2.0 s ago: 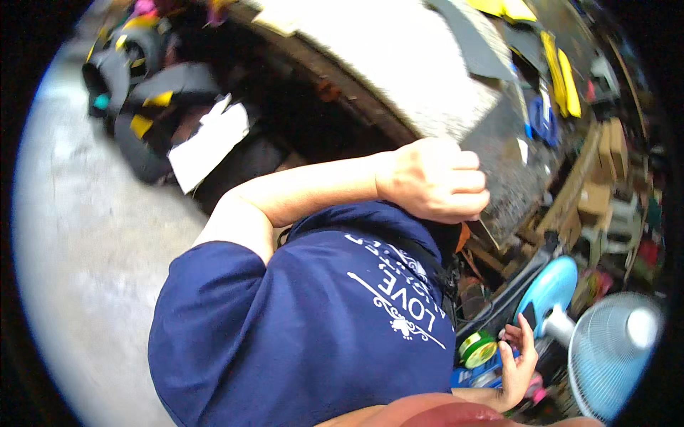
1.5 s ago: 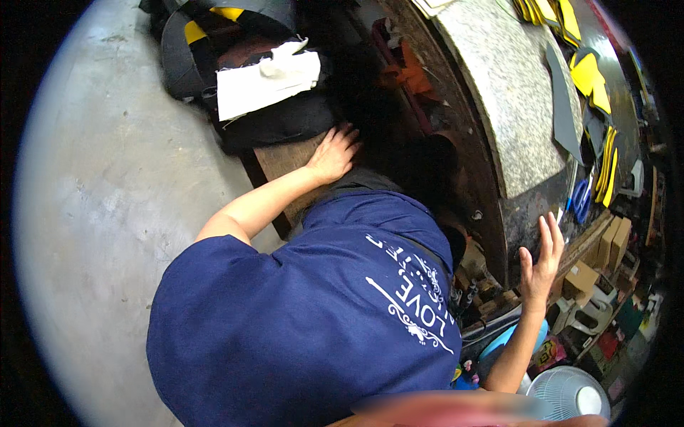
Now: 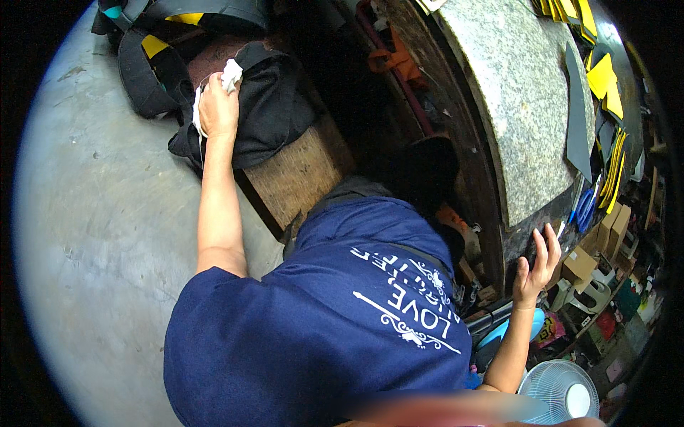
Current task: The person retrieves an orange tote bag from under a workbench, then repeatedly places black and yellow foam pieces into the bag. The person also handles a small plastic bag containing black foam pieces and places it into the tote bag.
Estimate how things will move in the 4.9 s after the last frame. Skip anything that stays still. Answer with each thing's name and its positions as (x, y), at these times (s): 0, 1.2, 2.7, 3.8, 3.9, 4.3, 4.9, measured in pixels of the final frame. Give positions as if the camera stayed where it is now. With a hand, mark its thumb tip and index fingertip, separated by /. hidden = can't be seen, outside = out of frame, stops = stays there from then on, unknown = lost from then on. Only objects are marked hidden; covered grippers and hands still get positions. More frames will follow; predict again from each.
left hand: (241, 83)/(220, 74) (368, 146)/(364, 145) (363, 138)/(355, 135) (359, 131)/(354, 133) (359, 131)/(353, 134) (358, 133)/(353, 135) (421, 142)/(422, 143)
right hand: (521, 256)/(537, 230) (522, 266)/(546, 240) unknown

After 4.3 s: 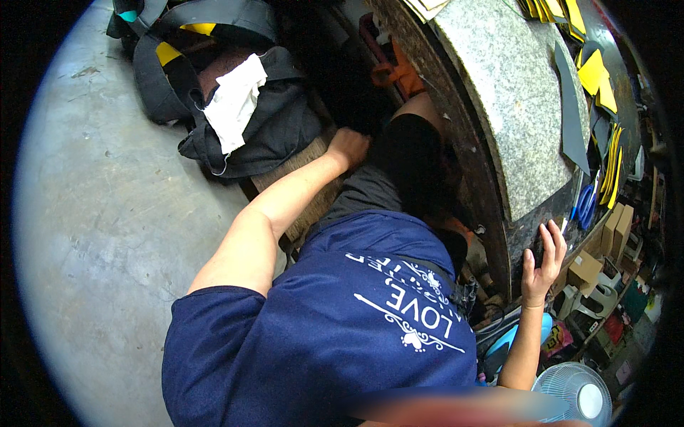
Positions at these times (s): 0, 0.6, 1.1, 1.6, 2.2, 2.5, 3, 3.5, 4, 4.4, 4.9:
orange tote bag: (400, 73) (400, 73) (400, 73) (400, 73) (400, 73) (400, 73) (400, 73) (441, 241) (440, 244) stops
left hand: (363, 144)/(359, 147) (425, 152)/(425, 154) (445, 155)/(455, 153) (416, 153)/(416, 149) (424, 144)/(426, 130) (461, 242)/(478, 238) (516, 258)/(542, 255) (507, 259)/(536, 250) (505, 262)/(536, 254) stops
right hand: (528, 248)/(544, 226) (531, 253)/(547, 230) (532, 260)/(550, 238) (533, 258)/(550, 235) (522, 241)/(539, 221) (556, 244)/(567, 231) (541, 240)/(541, 236) (446, 248)/(448, 244) (447, 240)/(449, 243) stops

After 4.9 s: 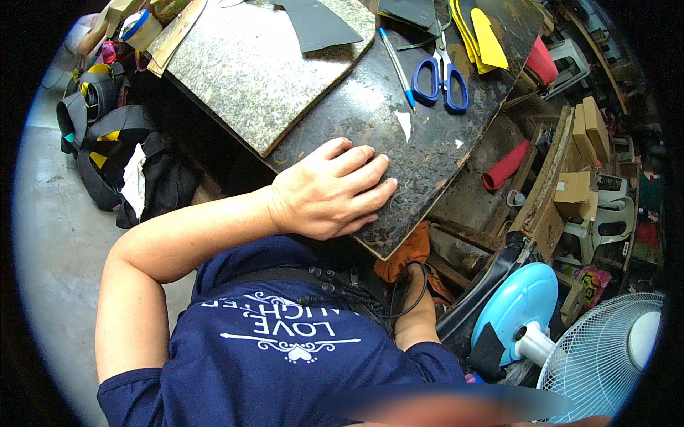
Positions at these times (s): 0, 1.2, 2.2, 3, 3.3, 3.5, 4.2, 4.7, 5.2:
orange tote bag: (406, 251) (427, 241) (466, 249) (459, 263) (460, 254) (462, 249) (558, 259) outside (307, 32)
left hand: (368, 216)/(390, 184) (386, 216)/(393, 184) (474, 200)/(518, 201) (407, 259)/(418, 259) (410, 260)/(422, 257) (409, 253)/(427, 258) (460, 286)/(472, 285) (420, 146)/(458, 143) (363, 178)/(398, 155)
right hand: (399, 245)/(405, 249) (456, 222)/(459, 214) (510, 251)/(518, 230) (494, 244)/(504, 234) (497, 229)/(520, 217) (490, 223)/(492, 216) unknown

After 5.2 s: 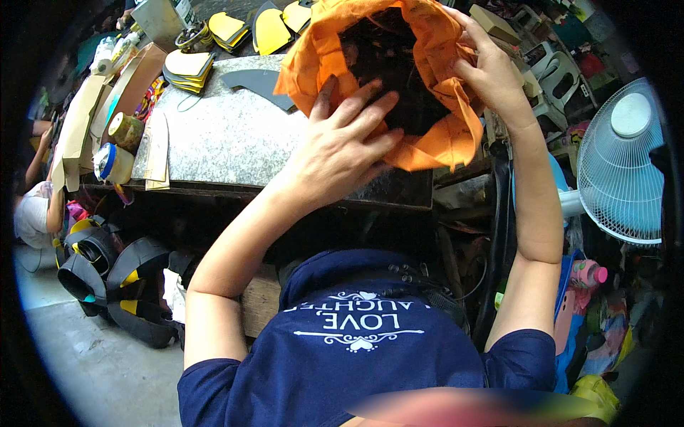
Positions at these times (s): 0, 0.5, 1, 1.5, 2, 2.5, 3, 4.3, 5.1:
orange tote bag: (383, 80) (409, 93) (389, 104) (372, 46) (393, 80) (418, 83) (407, 75) (388, 56) (432, 87)
tied bundle of black and yellow foam pieces: hidden hidden (396, 128) (369, 150) (180, 113) (167, 115) stops
stack of black foam pieces: hidden hidden hidden hidden hidden hidden hidden (375, 31) (386, 72)
left hand: (384, 164)/(395, 136) (408, 113)/(390, 69) (393, 155)/(395, 91) (337, 184)/(345, 104) (178, 129)/(168, 116) (369, 141)/(370, 104) (330, 19)/(350, 7) (320, 16)/outside (340, 46)/(343, 28)
right hand: (445, 59)/(445, 9) (491, 49)/(483, 33) (442, 118)/(432, 99) (477, 98)/(473, 70) (489, 92)/(478, 59) (503, 73)/(497, 37) (501, 70)/(471, 39) (397, 43)/(371, 8) (415, 91)/(391, 44)

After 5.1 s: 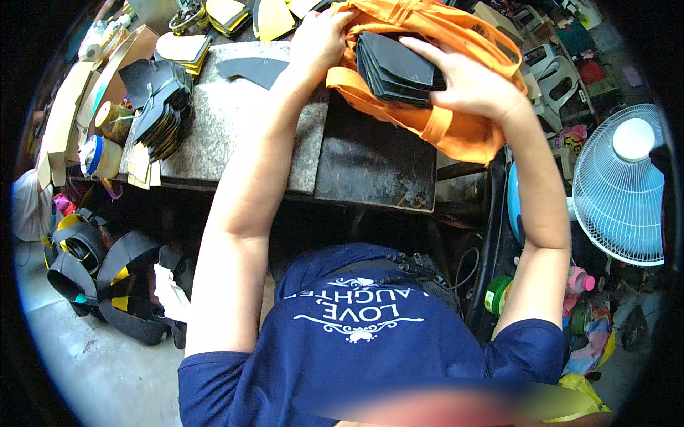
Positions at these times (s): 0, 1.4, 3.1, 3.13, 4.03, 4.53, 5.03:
orange tote bag: (438, 85) (421, 68) (383, 73) (385, 74) (411, 70) (429, 50) (426, 51)
stack of black foam pieces: (397, 69) (388, 129) outside outside outside hidden hidden
left hand: (346, 35)/(351, 17) (385, 74)/(352, 35) (379, 83)/(381, 70) (378, 83)/(380, 70) (369, 83)/(367, 62) (349, 23)/(359, 11) (350, 20)/(358, 16)
right hand: (425, 91)/(404, 40) (399, 143)/(386, 66) outside outside outside (477, 74)/(471, 34) (469, 109)/(411, 91)

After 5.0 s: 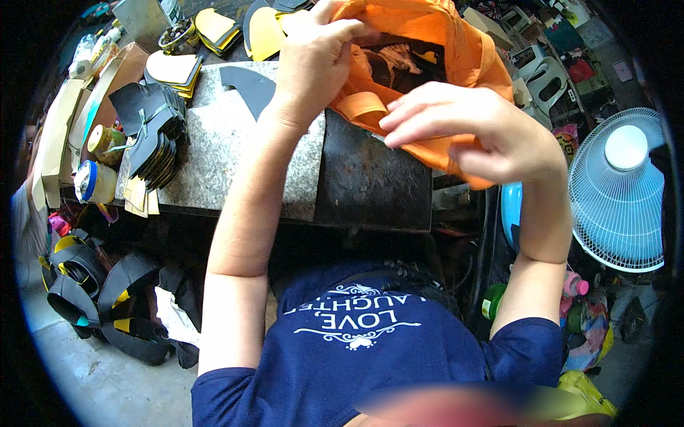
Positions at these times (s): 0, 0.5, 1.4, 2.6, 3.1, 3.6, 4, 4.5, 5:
orange tote bag: (422, 75) (417, 87) (413, 82) (414, 82) (412, 84) (425, 94) (424, 98) (414, 92) (415, 85)
small black foam piece: hidden hidden hidden (410, 87) (410, 75) (376, 72) (335, 71) (259, 78) (221, 104)
left hand: (346, 43)/(354, 39) (365, 52)/(368, 31) (331, 53)/(343, 19) (376, 78)/(372, 53) (384, 82)/(371, 59) (409, 78)/(416, 59) (387, 64)/(393, 57) (262, 85)/(268, 53) (413, 160)/(421, 145)
right hand: (465, 136)/(409, 122) (431, 74)/(429, 40) (432, 85)/(402, 47) (440, 70)/(433, 60) (438, 97)/(431, 59) (460, 90)/(460, 75) (453, 118)/(462, 89) (458, 114)/(458, 85) (462, 106)/(463, 85)

